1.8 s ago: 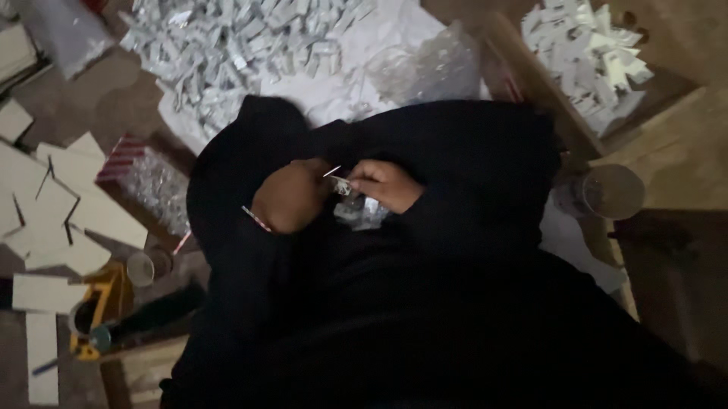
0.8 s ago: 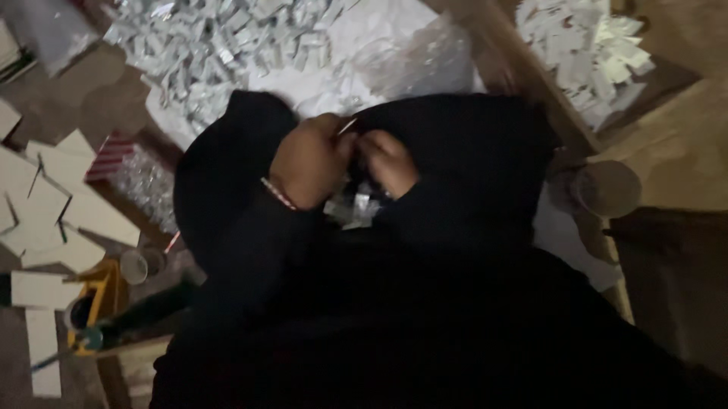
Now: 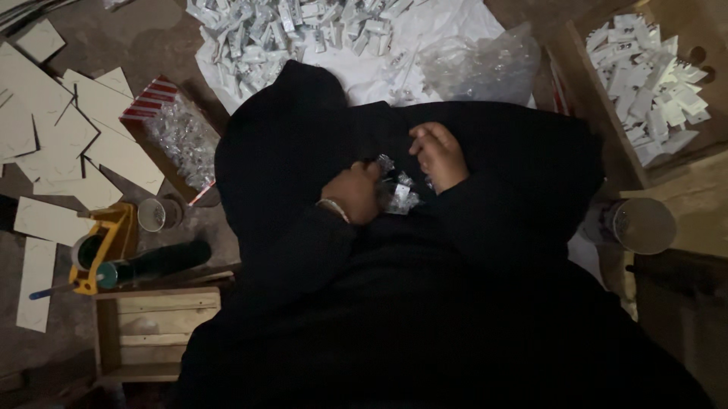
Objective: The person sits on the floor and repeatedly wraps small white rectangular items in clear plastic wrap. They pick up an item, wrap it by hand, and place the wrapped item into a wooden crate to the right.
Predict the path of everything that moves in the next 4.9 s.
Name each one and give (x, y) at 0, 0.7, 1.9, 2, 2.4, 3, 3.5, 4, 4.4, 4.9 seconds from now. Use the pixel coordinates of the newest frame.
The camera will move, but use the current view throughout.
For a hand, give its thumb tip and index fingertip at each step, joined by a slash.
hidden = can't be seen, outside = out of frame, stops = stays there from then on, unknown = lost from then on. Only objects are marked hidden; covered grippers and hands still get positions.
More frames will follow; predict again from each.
small white rectangular plastic piece: hidden hidden hidden hidden (377, 197) (377, 197) (377, 197) (377, 197) (381, 181) (387, 157)
left hand: (380, 196)/(372, 178) (387, 164)/(384, 159) (426, 196)/(432, 157) (431, 176)/(433, 161) (390, 133)/(392, 130) (388, 130)/(386, 125) (393, 135)/(389, 131) (377, 124)/(376, 119) (375, 193)/(368, 181) (380, 172)/(371, 161)
right hand: (421, 134)/(414, 135) (398, 155)/(387, 149) (452, 129)/(429, 131) (443, 136)/(423, 130) (409, 149)/(403, 127) (486, 81)/(480, 69) (484, 81)/(481, 79) (473, 65)/(470, 56) (462, 54)/(462, 47) (432, 120)/(432, 105)

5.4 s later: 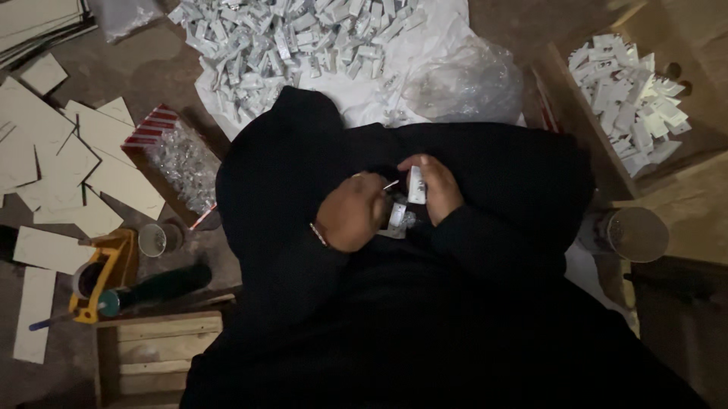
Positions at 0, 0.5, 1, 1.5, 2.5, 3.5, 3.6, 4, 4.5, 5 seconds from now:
small white rectangular plastic piece: (416, 185) (411, 193) (413, 193) (412, 197) hidden (395, 193) (395, 196) (396, 174) (392, 179) (394, 185)
left hand: (383, 196)/(386, 189) (416, 221)/(381, 193) (418, 218)/(384, 196) (415, 221)/(394, 214) (392, 199)/(394, 160) (392, 200)/(392, 189) (386, 196)/(389, 189) (355, 182)/(354, 182) (374, 201)/(373, 181) (371, 196)/(372, 188)
right hand: (423, 160)/(404, 168) (409, 165)/(400, 179) (409, 164)/(402, 180) (405, 169)/(397, 180) (400, 172)/(386, 183) (386, 211)/(374, 198) (384, 211)/(375, 196) (397, 173)/(385, 176) (388, 187)/(377, 173) (395, 188)/(390, 177)

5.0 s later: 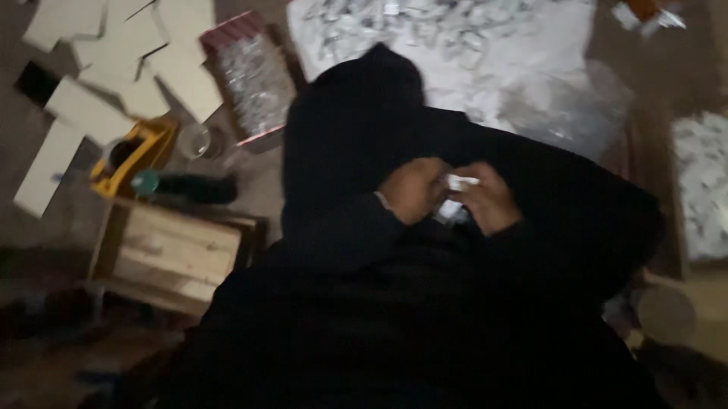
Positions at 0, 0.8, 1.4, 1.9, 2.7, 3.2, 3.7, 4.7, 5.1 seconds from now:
small white rectangular plastic piece: (461, 182) (460, 191) (471, 185) (460, 186) (441, 187) (569, 153) hidden hidden hidden
small thin screwdriver: hidden hidden (438, 170) (450, 175) (431, 165) (437, 174) (449, 188) (417, 168) (432, 172)
left hand: (443, 184)/(446, 176) (433, 174)/(434, 164) (430, 182)/(438, 176) (457, 195)/(453, 181) (439, 190)/(436, 180) (440, 193)/(446, 192) (440, 204)/(450, 198) (437, 183)/(439, 181) (440, 196)/(434, 192)
right hand: (461, 185)/(459, 173) (465, 188)/(455, 174) (476, 180)/(466, 168) (458, 183)/(454, 183) (457, 209)/(460, 183) (557, 160)/(570, 146) (708, 161)/(718, 155) (455, 205)/(445, 191) (448, 213)/(443, 194)

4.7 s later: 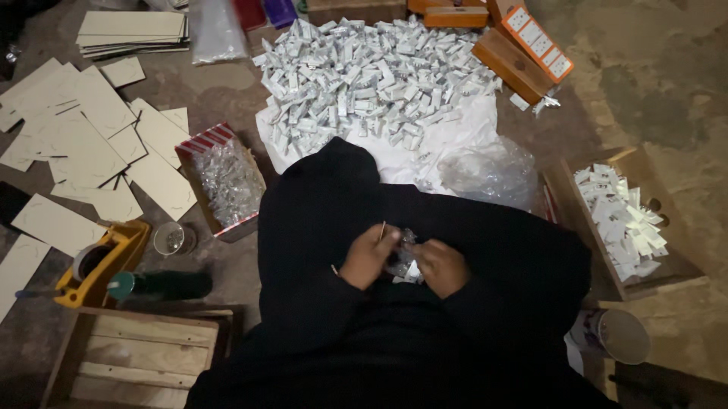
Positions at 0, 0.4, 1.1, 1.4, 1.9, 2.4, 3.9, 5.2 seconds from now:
small white rectangular plastic piece: (413, 270) (413, 270) (413, 270) (413, 270) (413, 270) hidden (415, 251) (425, 249)
small thin screwdriver: (382, 231) (394, 234) (377, 205) (385, 207) (385, 207) hidden hidden hidden
left hand: (402, 241)/(402, 240) (404, 254)/(399, 251) (394, 213)/(397, 214) (396, 217)/(400, 217) (395, 217)/(398, 217) (416, 276)/(416, 273) (421, 264)/(425, 238) (410, 256)/(409, 250)
right hand: (419, 260)/(408, 249) (415, 268)/(407, 252) (500, 171)/(498, 174) (488, 164)/(484, 166) (494, 183)/(487, 186) (497, 164)/(494, 160) (428, 241)/(418, 237) (437, 232)/(428, 233)

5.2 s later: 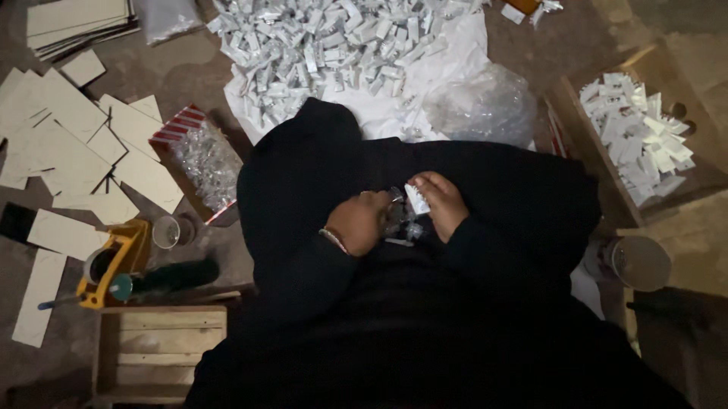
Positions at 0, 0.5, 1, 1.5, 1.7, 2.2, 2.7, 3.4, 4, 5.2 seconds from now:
small white rectangular plastic piece: (416, 199) (415, 204) (418, 208) (409, 205) (407, 199) hidden hidden (401, 202) (401, 191) (405, 192)
left hand: (388, 211)/(388, 204) (425, 228)/(389, 203) (424, 232)/(407, 222) (418, 216)/(398, 206) (411, 211)/(404, 176) (404, 210)/(405, 181) (401, 206)/(398, 186) (397, 202)/(399, 201) (391, 202)/(388, 197) (398, 212)/(397, 200)
right hand: (419, 180)/(411, 182) (414, 184)/(412, 191) (414, 187)/(405, 193) (413, 183)/(413, 194) (420, 178)/(410, 181) (402, 185)/(391, 189) (389, 222)/(389, 213) (398, 219)/(389, 198) (399, 192)/(389, 195) (405, 187)/(392, 190)

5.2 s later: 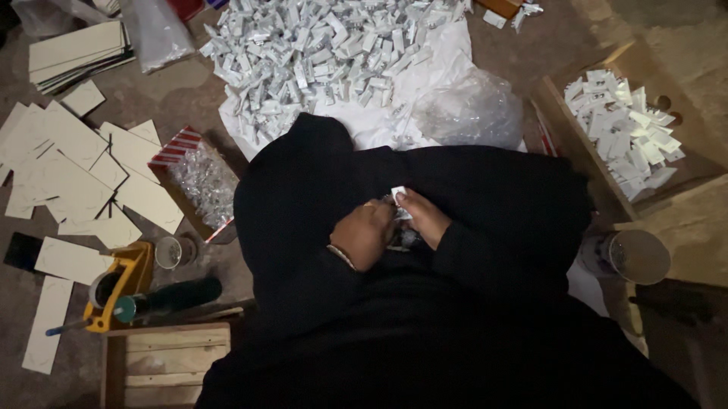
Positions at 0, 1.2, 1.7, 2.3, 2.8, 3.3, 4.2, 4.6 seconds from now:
small white rectangular plastic piece: (400, 201) (385, 217) (377, 210) (376, 209) hidden hidden hidden hidden
left hand: (392, 222)/(390, 210) (376, 209)/(375, 216) (369, 210)/(368, 208) (371, 202)/(372, 196) (383, 211)/(385, 211) (381, 211)/(383, 210) (381, 202)/(382, 201) (379, 205)/(383, 203)
right hand: (400, 196)/(387, 200) (379, 228)/(380, 219) (385, 223)/(379, 204) (381, 220)/(378, 218) (608, 121)/(584, 121) (477, 155)/(471, 144) (459, 133)/(476, 138) (460, 132)/(461, 125)

